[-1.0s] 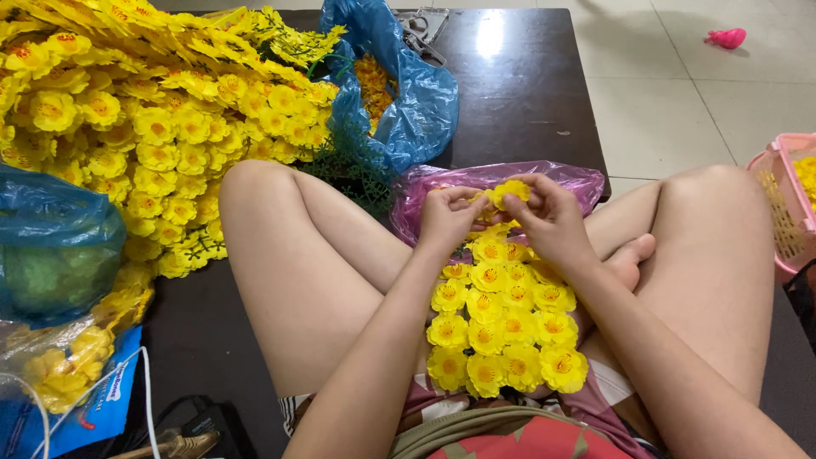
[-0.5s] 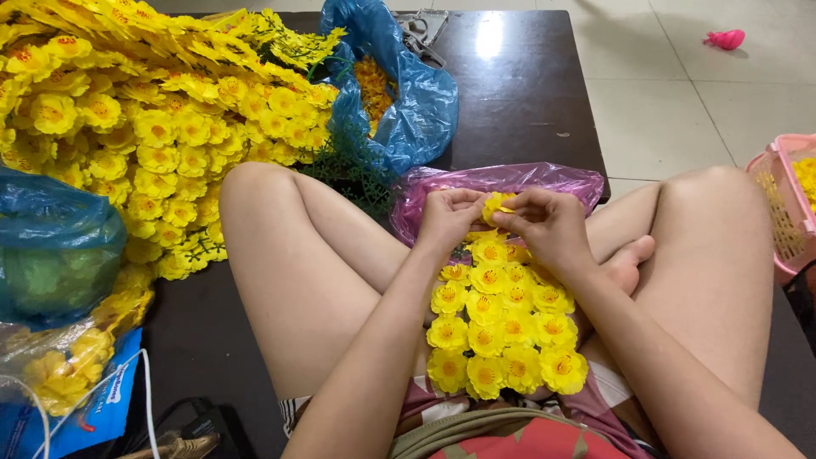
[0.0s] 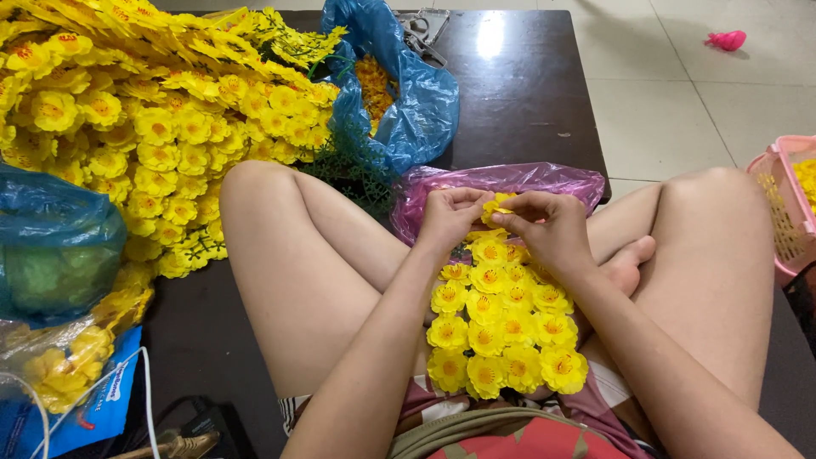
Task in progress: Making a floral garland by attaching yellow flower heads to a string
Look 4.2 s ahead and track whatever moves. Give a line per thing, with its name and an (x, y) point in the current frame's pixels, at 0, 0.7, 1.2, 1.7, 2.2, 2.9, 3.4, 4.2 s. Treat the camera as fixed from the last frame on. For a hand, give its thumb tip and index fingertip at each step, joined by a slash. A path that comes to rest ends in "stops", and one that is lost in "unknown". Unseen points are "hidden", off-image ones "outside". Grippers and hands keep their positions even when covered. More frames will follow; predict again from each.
left hand: (487, 192)/(489, 191) (490, 193)/(491, 193) (499, 196)/(500, 199) (497, 193)/(497, 200) (495, 200)/(490, 188) (477, 240)/(473, 230) (471, 233)/(474, 215) (476, 224)/(484, 210)
right hand: (489, 218)/(496, 202) (496, 217)/(503, 206) (494, 217)/(510, 204) (501, 207)/(520, 182) (500, 209)/(518, 183) (495, 218)/(501, 199) (488, 225)/(498, 215) (489, 229)/(501, 216)

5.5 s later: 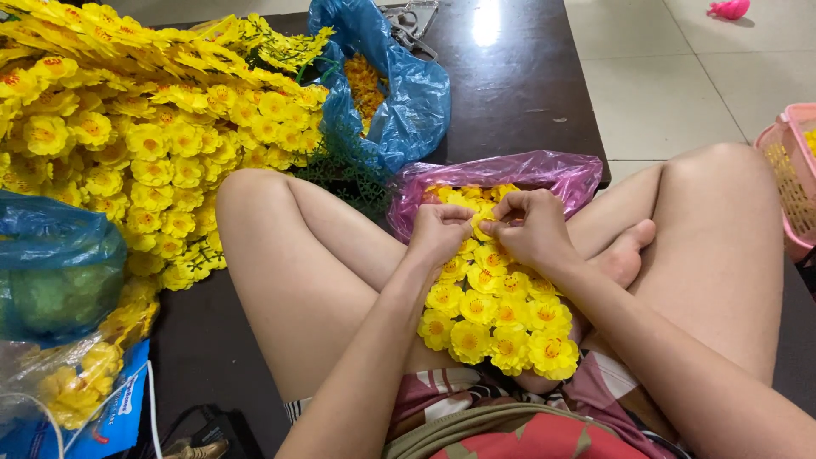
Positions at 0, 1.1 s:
yellow flower garland panel: (495, 303) (472, 208)
left hand: (467, 224)/(475, 210) (446, 177)/(454, 164)
right hand: (483, 229)/(490, 217) (527, 147)/(487, 180)

